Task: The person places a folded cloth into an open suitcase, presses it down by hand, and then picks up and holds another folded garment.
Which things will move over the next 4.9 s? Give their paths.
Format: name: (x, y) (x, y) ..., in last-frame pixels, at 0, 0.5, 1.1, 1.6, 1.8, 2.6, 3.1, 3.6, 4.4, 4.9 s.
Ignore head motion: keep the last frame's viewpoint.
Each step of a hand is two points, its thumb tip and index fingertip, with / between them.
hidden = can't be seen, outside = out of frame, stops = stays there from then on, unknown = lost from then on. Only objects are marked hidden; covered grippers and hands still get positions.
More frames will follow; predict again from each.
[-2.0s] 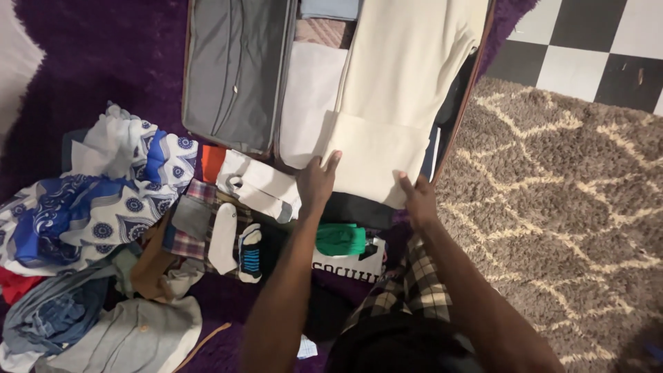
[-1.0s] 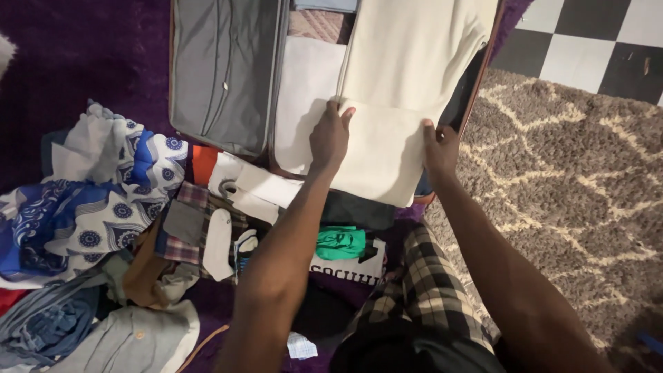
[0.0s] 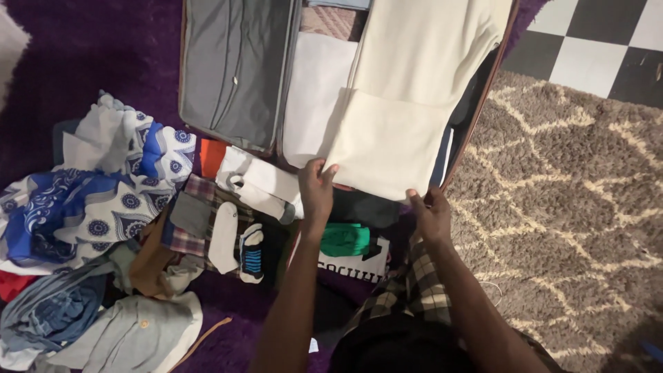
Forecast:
cream sweatpants: (409, 91) (418, 86) (416, 85) (411, 86) (411, 87) (396, 115) (408, 87) (420, 70) stops
left hand: (337, 165)/(328, 163) (367, 95)/(352, 99) (365, 121)/(355, 97) (317, 170)/(340, 154) (319, 173)/(337, 157) (353, 223)/(354, 194) (372, 159)/(366, 155) (387, 141)/(373, 131) (377, 136)/(364, 141) (381, 87)/(358, 96)
right hand: (410, 192)/(414, 195) (440, 124)/(439, 142) (415, 147)/(440, 120) (401, 200)/(399, 168) (409, 197)/(404, 172) (442, 231)/(436, 218) (449, 148)/(437, 134) (440, 153)/(443, 139) (442, 146)/(450, 145) (455, 91)/(461, 109)

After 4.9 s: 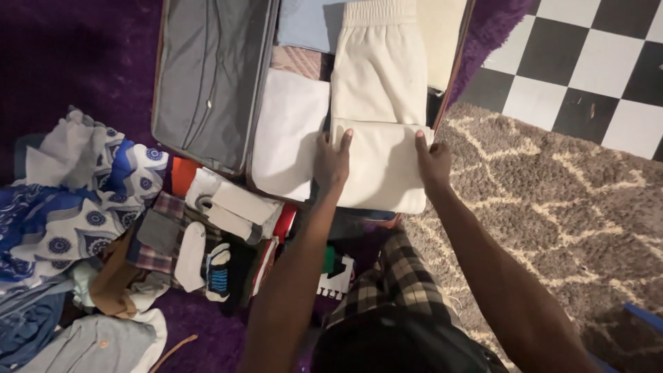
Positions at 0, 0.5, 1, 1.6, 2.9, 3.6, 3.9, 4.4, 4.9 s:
cream sweatpants: (381, 116) (372, 120) (372, 118) (368, 119) (382, 138) (373, 150) (368, 147) (372, 145) (377, 222)
left hand: (350, 133)/(329, 139) (335, 132)/(322, 121) (363, 149)/(350, 122) (348, 155)/(339, 127) (338, 215)/(336, 188) (339, 118)/(330, 116) (335, 110)/(318, 113) (346, 131)/(343, 129) (341, 207)/(344, 197)
right hand: (416, 138)/(422, 153) (412, 132)/(425, 139) (405, 140)/(415, 125) (390, 159)/(402, 127) (434, 212)/(427, 190) (410, 109)/(412, 118) (410, 112)/(406, 131) (414, 105)/(399, 121) (423, 192)/(409, 202)

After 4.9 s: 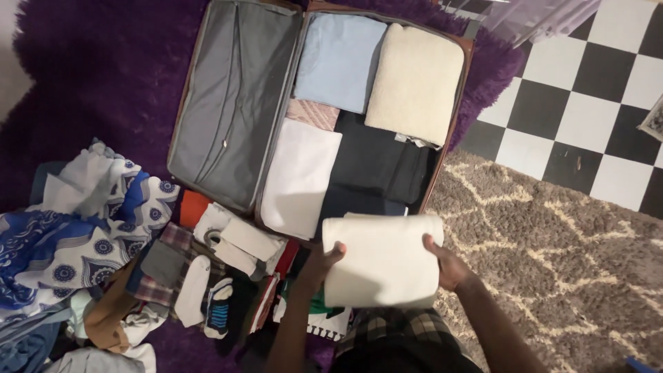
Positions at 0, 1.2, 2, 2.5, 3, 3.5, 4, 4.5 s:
cream sweatpants: (381, 261) (387, 171) (383, 163) (389, 159) (386, 157) (384, 162) (387, 161) (379, 156)
left hand: (347, 247)/(350, 235) (352, 135)/(345, 143) (378, 146)/(369, 120) (377, 143)/(369, 116) (378, 144)/(370, 118) (362, 127)/(343, 124) (365, 126)/(348, 132) (363, 125)/(347, 133)
right hand: (427, 234)/(413, 242) (431, 159)/(432, 168) (389, 163)/(415, 143) (414, 199)/(423, 191) (419, 170)/(435, 158) (425, 152)/(431, 166) (432, 151)/(433, 165) (404, 157)/(432, 147)

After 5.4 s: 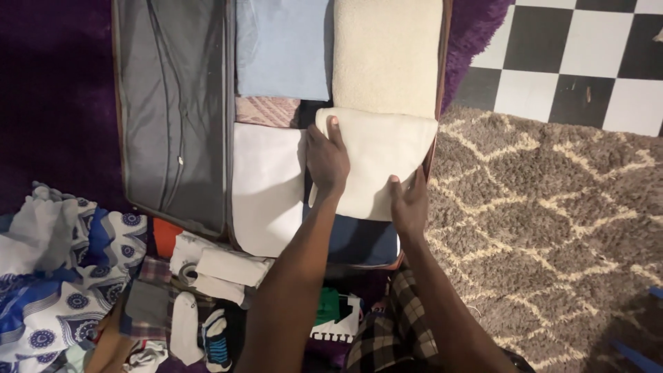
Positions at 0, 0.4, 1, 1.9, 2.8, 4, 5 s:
cream sweatpants: (373, 164) (373, 162) (374, 163) (391, 140) (359, 116) stops
folded black garment: hidden hidden hidden hidden outside outside (300, 372)
left hand: (335, 120)/(321, 130) (334, 119)/(319, 129) (336, 123)/(308, 118) (350, 157)/(332, 125) outside outside outside
right hand: (392, 177)/(420, 166) (394, 203)/(417, 190) (395, 185)/(417, 167) (384, 193)/(421, 160) (428, 313)/(379, 323) outside outside

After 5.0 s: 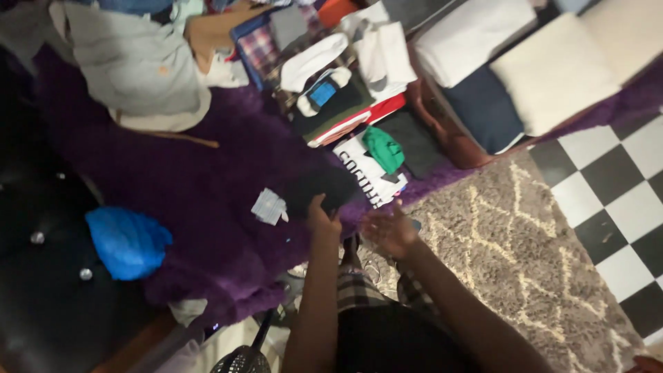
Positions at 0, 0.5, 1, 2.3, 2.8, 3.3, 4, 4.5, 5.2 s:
folded black garment: (319, 191) (421, 205) (456, 207) (533, 246) (547, 221) (552, 195) (343, 210) (320, 180) (320, 180)
left hand: (322, 196)/(318, 196) (390, 248)/(399, 232) (418, 224)/(420, 213) (495, 221)/(481, 219) (494, 216)/(508, 210) (519, 206)/(521, 191) (350, 216)/(346, 207) (335, 208)/(339, 207) (292, 58)/(291, 64)
right hand: (397, 201)/(366, 216) (494, 198)/(446, 182) (516, 213)/(493, 200) (593, 222)/(567, 225) (653, 209)/(598, 197) (605, 191)/(581, 178) (449, 165)/(428, 169) (344, 136)/(332, 141) (324, 88)/(312, 91)

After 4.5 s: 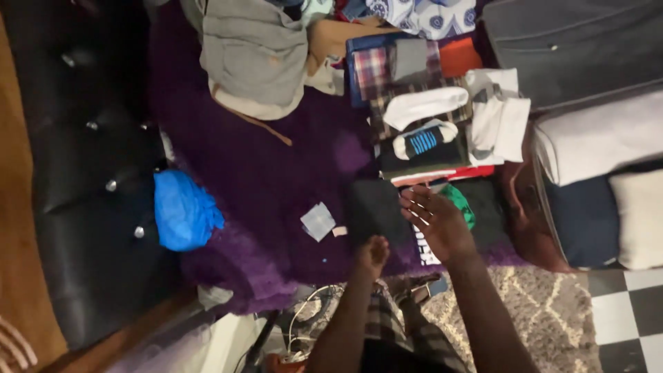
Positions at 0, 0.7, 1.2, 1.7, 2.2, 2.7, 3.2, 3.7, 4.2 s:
small folded grey cloth: (410, 60) (410, 60) (401, 56) (348, 143) (362, 152) stops
folded pink and purple plaid cloth: (381, 68) (381, 68) (381, 68) (381, 68) (381, 68) (381, 68) (398, 60) (399, 59) (380, 63)
left hand: (373, 237)/(377, 237) (395, 73)/(389, 76) (396, 64)/(396, 60) (347, 149)/(346, 145) (365, 150)/(343, 134) (381, 61)/(370, 37) (380, 80)/(377, 57) (384, 81)/(382, 56) (365, 86)/(357, 71)
right hand: (436, 193)/(418, 190) (432, 132)/(416, 128) (439, 148)/(422, 145) (424, 164)/(409, 160) (414, 147)/(397, 144) (413, 136)/(396, 133) (405, 140)/(390, 141) (403, 143)/(388, 143) (397, 144)/(379, 142)

